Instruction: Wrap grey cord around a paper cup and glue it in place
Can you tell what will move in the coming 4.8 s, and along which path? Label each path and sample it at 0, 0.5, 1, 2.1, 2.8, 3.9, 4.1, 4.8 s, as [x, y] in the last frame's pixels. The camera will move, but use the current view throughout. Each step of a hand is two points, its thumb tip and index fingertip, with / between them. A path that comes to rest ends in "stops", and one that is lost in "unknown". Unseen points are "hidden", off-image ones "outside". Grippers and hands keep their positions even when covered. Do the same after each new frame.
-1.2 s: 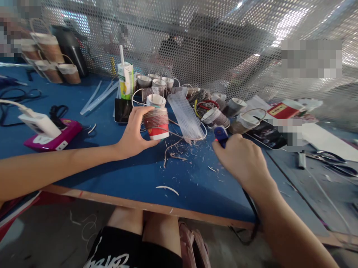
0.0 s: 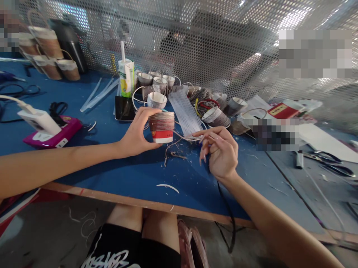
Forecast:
red paper cup wrapped in grey cord: [162, 127] [163, 126] [165, 128] [167, 132] [171, 136] [155, 118] [160, 125] [160, 125]
blue hot glue gun: hidden hidden hidden hidden [218, 154] [218, 154] [213, 149] [215, 140]
grey cord: [185, 138] [182, 137] [184, 137] [186, 139] [190, 141] [176, 137] stops
left hand: [164, 142]/[162, 112] [165, 141]/[162, 112] [165, 146]/[160, 114] [163, 152]/[158, 118] [163, 161]/[166, 119] [162, 135]/[149, 108] [162, 142]/[155, 111] [161, 140]/[155, 114]
right hand: [212, 133]/[207, 139] [206, 132]/[195, 139] [206, 131]/[195, 138] [211, 132]/[201, 143] [175, 158]/[189, 121] [214, 147]/[233, 145] [212, 157]/[217, 157] [189, 147]/[196, 156]

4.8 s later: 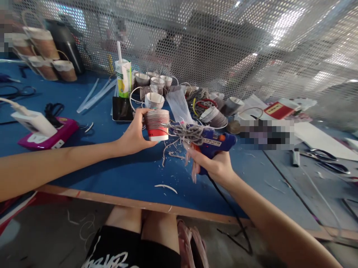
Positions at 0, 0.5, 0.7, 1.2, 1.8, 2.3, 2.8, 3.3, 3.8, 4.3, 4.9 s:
red paper cup wrapped in grey cord: [157, 125] [156, 124] [156, 124] [156, 124] [156, 124] [156, 124] [140, 111] [152, 121] [161, 130] [161, 130] [158, 126]
blue hot glue gun: [210, 139] [202, 138] [203, 138] [206, 138] [208, 138] [208, 136] [243, 122] [210, 153] [213, 149] stops
left hand: [159, 140]/[152, 114] [160, 140]/[152, 114] [160, 141]/[152, 114] [161, 141]/[151, 114] [160, 141]/[151, 114] [159, 139]/[152, 112] [147, 125]/[130, 106] [159, 137]/[147, 112] [160, 146]/[157, 117] [161, 146]/[157, 117] [164, 144]/[156, 114]
right hand: [186, 147]/[193, 155] [179, 144]/[193, 157] [178, 145]/[193, 157] [188, 149]/[194, 155] [192, 150]/[198, 158] [205, 142]/[212, 144] [227, 127]/[233, 127] [204, 149]/[216, 147] [183, 149]/[173, 148] [202, 132]/[190, 137] [200, 128]/[194, 134]

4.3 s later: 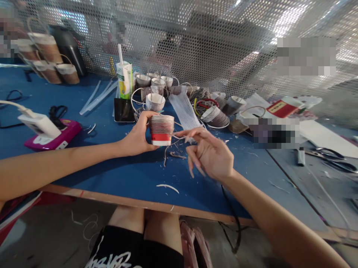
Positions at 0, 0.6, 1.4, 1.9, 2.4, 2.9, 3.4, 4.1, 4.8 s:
blue hot glue gun: [214, 149] [214, 149] [214, 149] [215, 151] [237, 135] [219, 101] [209, 115] [192, 121] [185, 126]
long translucent glue stick: hidden hidden hidden hidden hidden [96, 118] [114, 180] [136, 188] [152, 220]
left hand: [162, 146]/[158, 117] [166, 144]/[157, 115] [97, 98]/[95, 89] unknown
right hand: [203, 132]/[190, 137] [201, 128]/[195, 134] [205, 152]/[229, 151] [213, 159]/[221, 155] [224, 144]/[247, 138] [211, 116]/[234, 93] [200, 125]/[201, 119] [189, 135]/[191, 124] [185, 139]/[187, 127]

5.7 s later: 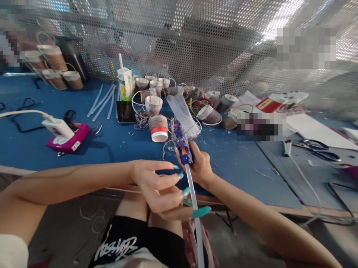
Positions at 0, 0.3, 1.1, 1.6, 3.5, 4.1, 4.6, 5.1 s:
red paper cup wrapped in grey cord: [159, 129] [159, 129] [156, 115] [159, 129] [160, 122] [156, 121] [157, 120] [160, 122]
blue hot glue gun: [182, 144] [191, 138] [198, 141] [197, 140] [209, 116] [195, 125] [187, 129] [184, 132]
long translucent glue stick: [195, 208] [200, 205] [224, 200] [226, 200] [255, 170] [220, 192] stops
left hand: [180, 190]/[184, 199] [170, 162]/[172, 138] [157, 127]/[152, 109] [157, 139]/[156, 116] [158, 140]/[150, 141] [157, 133]/[150, 108] [152, 128]/[155, 112] [149, 126]/[158, 115]
right hand: [182, 156]/[180, 146] [184, 148]/[187, 149] [186, 145]/[187, 149] [184, 142]/[185, 146] [203, 109]/[197, 119] [186, 129]/[187, 132] [179, 135]/[184, 132] [178, 136]/[181, 134]

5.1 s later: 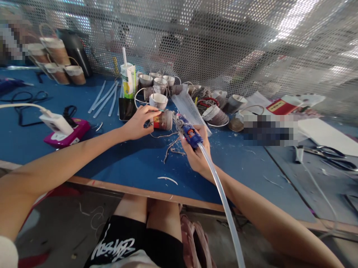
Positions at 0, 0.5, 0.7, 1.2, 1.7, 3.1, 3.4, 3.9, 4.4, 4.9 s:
blue hot glue gun: [189, 132] [184, 136] [184, 137] [174, 143] [168, 147] [171, 148] stops
long translucent glue stick: [225, 201] [212, 202] [215, 201] [183, 180] [176, 179] [177, 167] stops
left hand: [151, 125]/[161, 113] [148, 125]/[161, 114] [148, 119]/[153, 103] [218, 252]/[225, 240] [202, 233]/[182, 214] [201, 211]/[176, 203] [201, 210]/[178, 203] [201, 207]/[177, 201] [201, 206]/[178, 203] [201, 209]/[177, 205]
right hand: [181, 136]/[185, 135] [177, 141]/[180, 143] [178, 141]/[181, 145] [173, 153]/[172, 147] [170, 154]/[167, 146] [176, 151]/[172, 151] [176, 151]/[172, 151] [176, 152]/[173, 153] stops

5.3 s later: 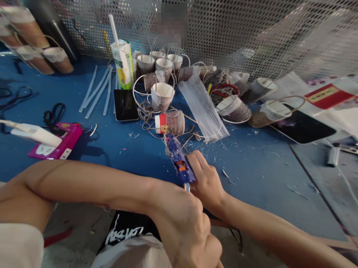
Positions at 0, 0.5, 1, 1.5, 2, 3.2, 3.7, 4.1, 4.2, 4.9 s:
red paper cup wrapped in grey cord: [169, 123] [169, 123] [169, 123] [169, 123] [169, 123] [169, 123] [169, 123] [169, 123] [170, 122] [178, 117]
blue hot glue gun: [180, 161] [181, 163] [180, 163] [181, 163] [181, 164] [180, 163] [179, 160] [182, 144] [191, 144] [272, 147]
long translucent glue stick: [187, 188] [188, 189] [188, 189] [189, 189] [189, 190] [188, 186] [188, 183] outside [242, 230] [265, 239]
left hand: [215, 239]/[187, 245] [214, 236]/[184, 245] [214, 237]/[186, 245] [213, 234]/[188, 240] [216, 233]/[189, 240] [212, 231]/[187, 239] [231, 258]/[192, 242] [209, 206]/[251, 234] [192, 170]/[257, 162] [167, 128]/[185, 98]
right hand: [187, 164]/[184, 170] [188, 166]/[185, 171] [187, 167]/[185, 172] [189, 168]/[185, 172] [189, 170]/[185, 173] [189, 170]/[185, 172] [186, 166]/[186, 169] [181, 160]/[180, 163] [183, 157]/[183, 160] [257, 153]/[266, 155]

